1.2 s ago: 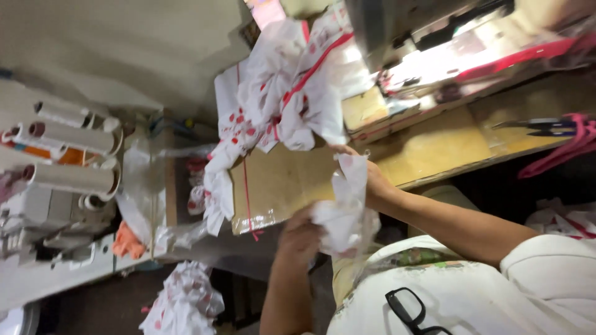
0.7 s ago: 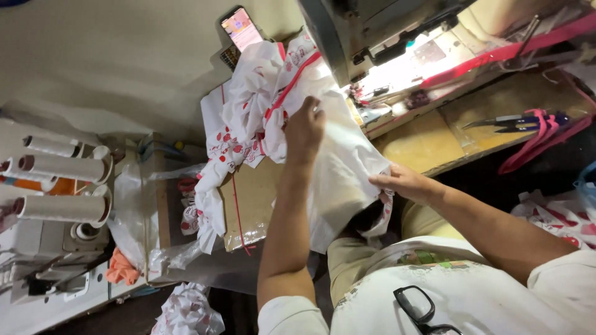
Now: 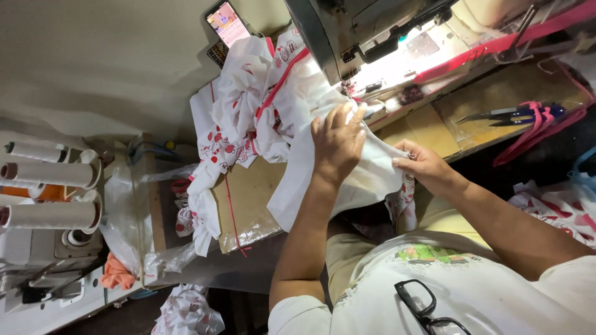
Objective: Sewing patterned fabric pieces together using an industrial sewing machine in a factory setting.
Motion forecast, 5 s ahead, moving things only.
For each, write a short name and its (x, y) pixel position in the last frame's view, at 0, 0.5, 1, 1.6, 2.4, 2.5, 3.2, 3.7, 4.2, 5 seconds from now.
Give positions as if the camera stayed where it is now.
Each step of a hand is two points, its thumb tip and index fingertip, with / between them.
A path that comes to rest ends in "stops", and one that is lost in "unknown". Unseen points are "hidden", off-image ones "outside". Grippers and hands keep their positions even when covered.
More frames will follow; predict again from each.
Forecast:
white strawberry-print garment with pink trim: (340, 163) (343, 160) (343, 132) (351, 126) (357, 133) (361, 137) (340, 123) (327, 112) (295, 87) (313, 131)
left hand: (359, 130)/(360, 110) (360, 118)/(356, 102) (308, 157)/(308, 150) (375, 188)/(379, 182) (367, 197)/(373, 191) (356, 193)/(362, 184) (321, 97)/(325, 92) (360, 138)/(349, 118) (319, 87)/(320, 73) (344, 130)/(335, 100)
right hand: (393, 164)/(391, 160) (402, 166)/(397, 169) (388, 157)/(386, 162) (374, 153)/(371, 136) (378, 140)/(377, 146) (383, 142)/(381, 149) (375, 136)/(381, 147) (387, 156)/(379, 130) (365, 124)/(356, 108) (359, 177)/(351, 172)

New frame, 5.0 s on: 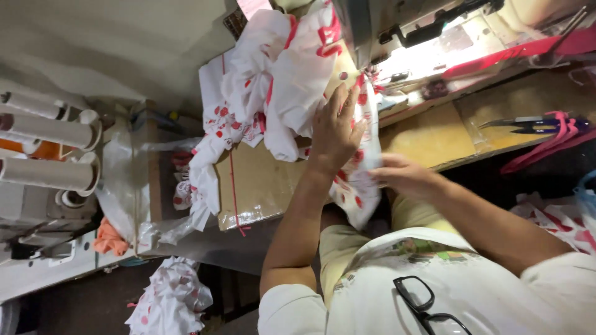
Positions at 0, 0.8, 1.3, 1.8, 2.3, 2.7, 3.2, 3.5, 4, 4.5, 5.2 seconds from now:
white strawberry-print garment with pink trim: (331, 116) (395, 155) (311, 164) (338, 142) (352, 135) (357, 128) (356, 119) (360, 127) stops
left hand: (364, 119)/(359, 86) (330, 219)/(332, 197) (350, 209)/(347, 198) (354, 134)/(354, 110) (374, 120)/(378, 98) (367, 126)/(373, 107) (354, 114)/(350, 101) (366, 170)/(365, 162) (361, 179)/(360, 167) (369, 185)/(370, 177) (355, 162)/(372, 149)
right hand: (371, 170)/(363, 163) (470, 127)/(469, 120) (331, 154)/(326, 150) (371, 154)/(368, 154) (422, 137)/(418, 143) (424, 131)/(425, 135) (395, 141)/(393, 142) (400, 153)/(395, 153) (398, 144)/(396, 135) (389, 139)/(379, 129) (408, 148)/(400, 125)

